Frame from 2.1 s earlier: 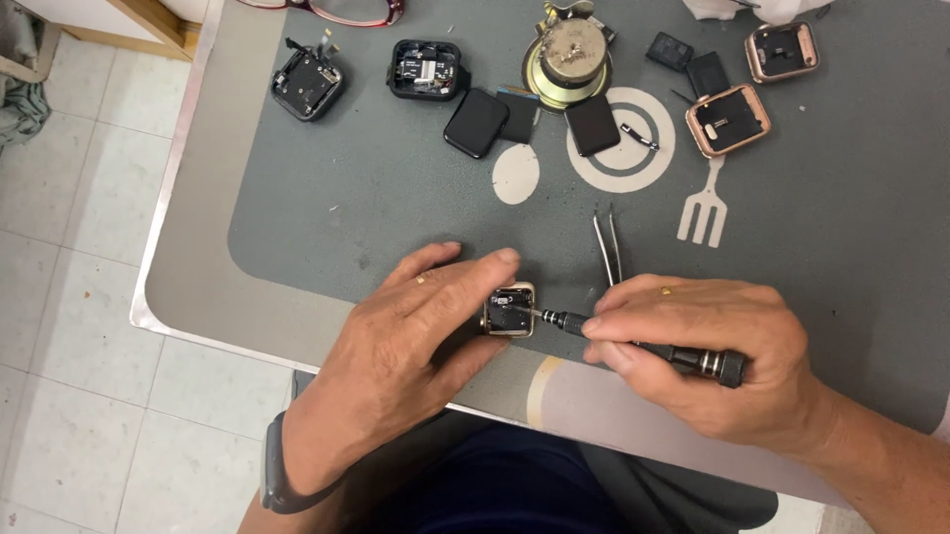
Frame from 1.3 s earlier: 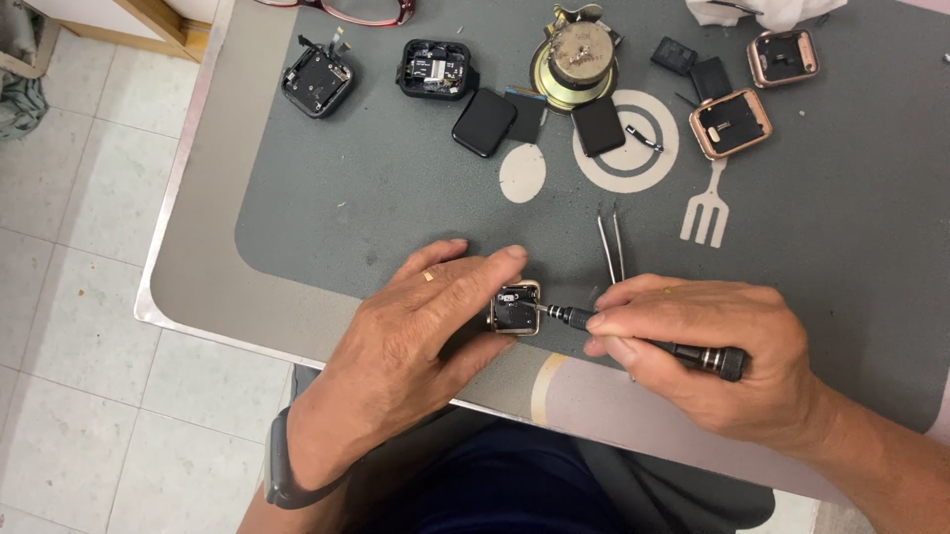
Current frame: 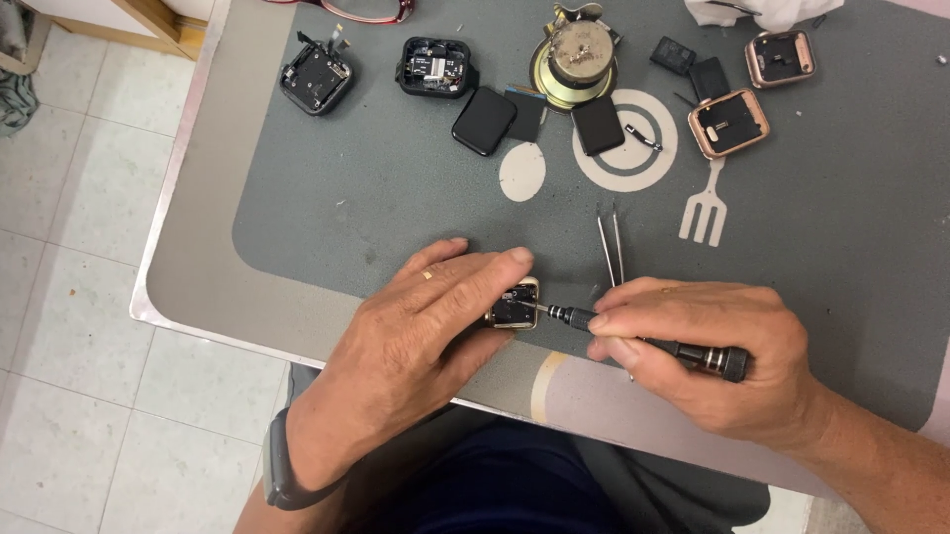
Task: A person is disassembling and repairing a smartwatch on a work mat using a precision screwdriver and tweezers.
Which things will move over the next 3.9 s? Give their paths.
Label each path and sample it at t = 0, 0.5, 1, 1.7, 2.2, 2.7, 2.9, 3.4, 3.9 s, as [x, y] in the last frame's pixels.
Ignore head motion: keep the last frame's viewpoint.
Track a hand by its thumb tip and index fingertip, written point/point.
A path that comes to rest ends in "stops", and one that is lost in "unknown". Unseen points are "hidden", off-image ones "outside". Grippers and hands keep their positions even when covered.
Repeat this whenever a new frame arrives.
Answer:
black precision screwdriver: [632, 334] [626, 332] [543, 325] [552, 320] [564, 314] [577, 307] [569, 308] [561, 312] [558, 311]
open gold smartwatch case: [512, 304] [510, 304] [500, 312] [510, 310] [500, 319] [509, 310] stops
right hand: [608, 341]/[597, 329] [592, 338]/[580, 317] [530, 302]/[528, 329] [527, 237]/[527, 237] [478, 268]/[474, 277] [525, 269]/[488, 230] [513, 276]/[476, 233] [507, 280]/[468, 237] [510, 272]/[467, 243]

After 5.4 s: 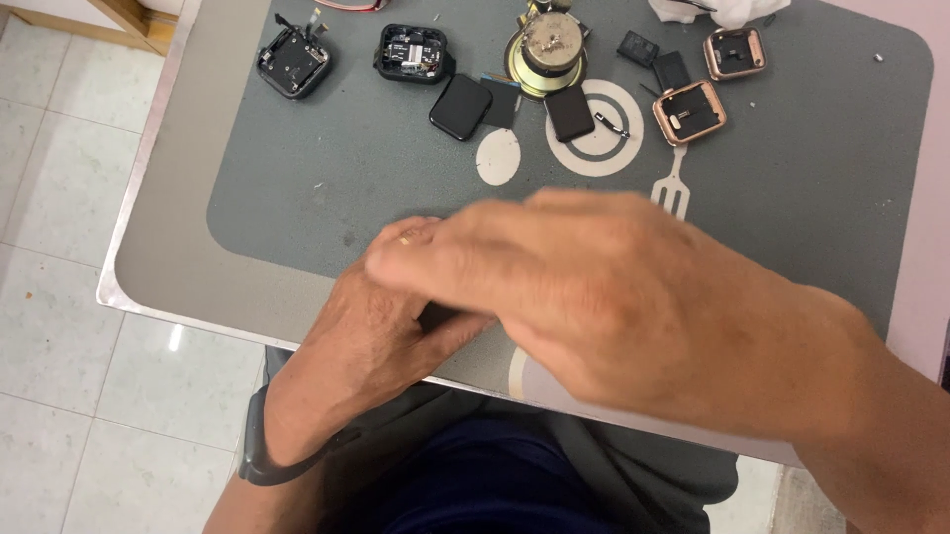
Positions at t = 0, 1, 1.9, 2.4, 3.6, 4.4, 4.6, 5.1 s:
black precision screwdriver: hidden hidden hidden hidden hidden hidden [827, 121] [757, 50]
open gold smartwatch case: hidden hidden [475, 298] [478, 299] hidden hidden [505, 284] [500, 286]
left hand: [487, 317]/[469, 235] [491, 314]/[486, 218] [484, 309]/[480, 252] [491, 314]/[481, 252] [488, 304]/[486, 249] [491, 317]/[482, 251] [499, 319]/[501, 225] [496, 323]/[497, 234]
right hand: [510, 265]/[384, 259] [510, 239]/[425, 277] [521, 230]/[402, 235] [541, 207]/[413, 230] [522, 242]/[409, 241] [504, 227]/[436, 229] [782, 58]/outside [783, 7]/outside

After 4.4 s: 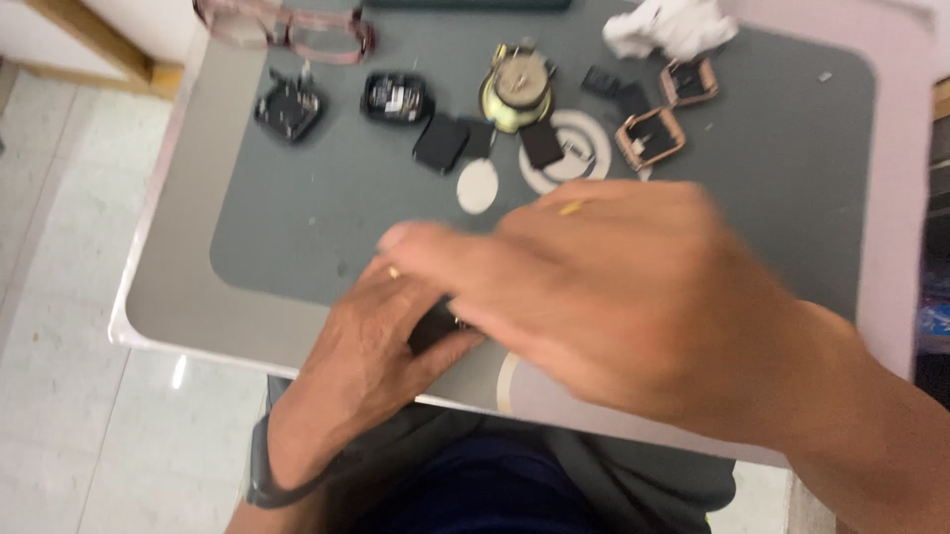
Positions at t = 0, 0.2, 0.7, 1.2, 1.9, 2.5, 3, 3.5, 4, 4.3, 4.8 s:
black precision screwdriver: hidden [736, 151] [692, 87] [624, 72] [640, 66] [631, 72] [636, 69] [641, 67] [651, 61] stops
left hand: [476, 336]/[463, 275] [484, 337]/[477, 250] [482, 341]/[476, 259] [484, 337]/[475, 261] [498, 156]/[497, 72] [537, 74]/[533, 77] [532, 84]/[536, 90] [539, 94]/[545, 92] [535, 73]/[541, 74] [539, 66]/[547, 80] [546, 85]/[548, 88]
right hand: [467, 254]/[405, 259] [696, 100]/outside [708, 51]/outside [636, 40]/outside [664, 21]/outside [655, 27]/outside [665, 25]/outside [669, 23]/outside [685, 18]/outside stops

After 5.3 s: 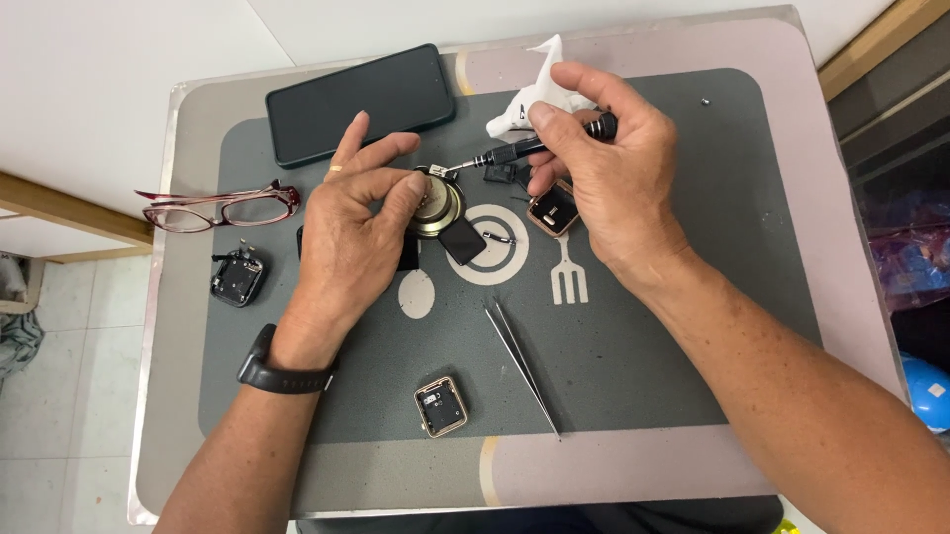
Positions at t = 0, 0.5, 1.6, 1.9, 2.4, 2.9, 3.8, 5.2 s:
black precision screwdriver: [528, 147] [530, 147] [532, 156] [533, 157] [518, 234] [550, 227] [560, 311] [393, 353]
left hand: [417, 178]/[436, 192] [437, 191]/[446, 192] [411, 168]/[419, 194] [413, 162]/[418, 199] [372, 158]/[385, 198] [331, 322]/[346, 345] [309, 413]/[301, 399] [329, 396]/[322, 378]
right hand: [535, 111]/[549, 72] [537, 110]/[551, 69] [537, 114]/[542, 75] [534, 113]/[547, 62] [526, 146]/[498, 140] [551, 136]/[530, 120] [560, 322]/[559, 257] [402, 342]/[385, 285]

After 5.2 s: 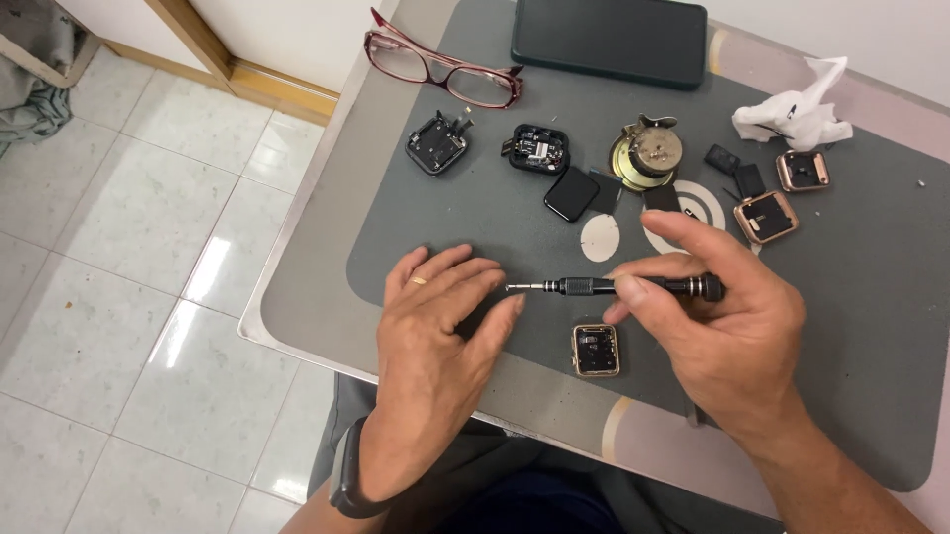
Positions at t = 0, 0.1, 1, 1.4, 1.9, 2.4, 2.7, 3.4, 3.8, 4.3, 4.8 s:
black precision screwdriver: [613, 286] [612, 290] [624, 298] [628, 298] [624, 307] [625, 305] [747, 260] hidden hidden hidden hidden
left hand: [521, 300]/[508, 281] [517, 297]/[508, 286] [513, 299]/[515, 288] [514, 301]/[515, 290] [513, 301]/[514, 295] [510, 307]/[499, 277] [551, 459]/[528, 475] [569, 403]/[559, 316] [580, 373]/[580, 294] stops
right hand: [626, 280]/[643, 220] [627, 283]/[644, 223] [636, 290]/[656, 227] [640, 288]/[664, 227] [620, 309]/[650, 243] [618, 307]/[657, 241] [706, 245]/[798, 161] [705, 348]/[666, 327] [684, 370]/[638, 353] [651, 353]/[607, 344] [653, 348]/[603, 343]

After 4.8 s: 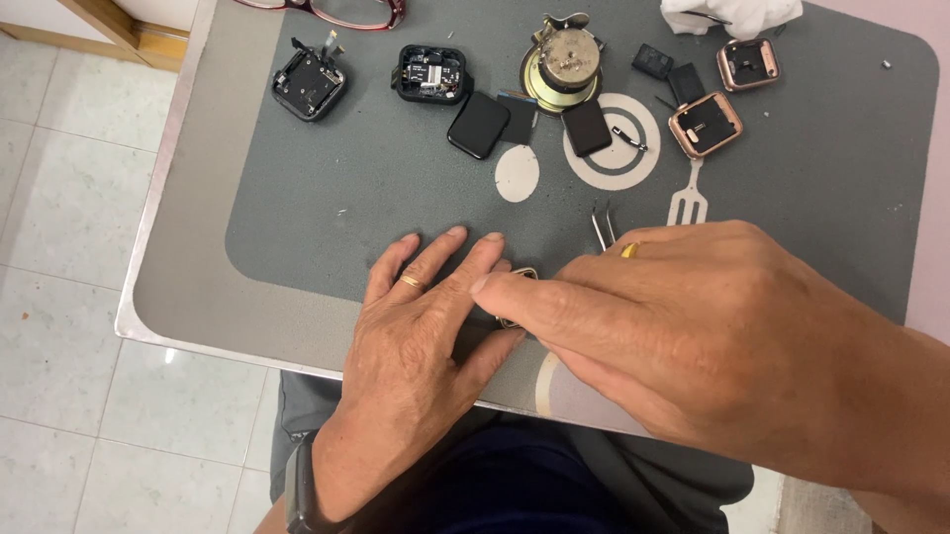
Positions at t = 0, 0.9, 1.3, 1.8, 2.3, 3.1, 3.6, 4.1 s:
left hand: [521, 325]/[492, 244] [513, 320]/[494, 245] [507, 313]/[497, 245] [506, 319]/[497, 249] [516, 318]/[500, 250] [517, 317]/[500, 255] [509, 317]/[497, 250] [503, 319]/[512, 265]
right hand: [559, 294]/[494, 297] [521, 274]/[464, 266] [551, 289]/[465, 298] [560, 293]/[456, 308] [556, 294]/[464, 294] [513, 297]/[485, 270] [558, 279]/[458, 311] [542, 327]/[444, 332]

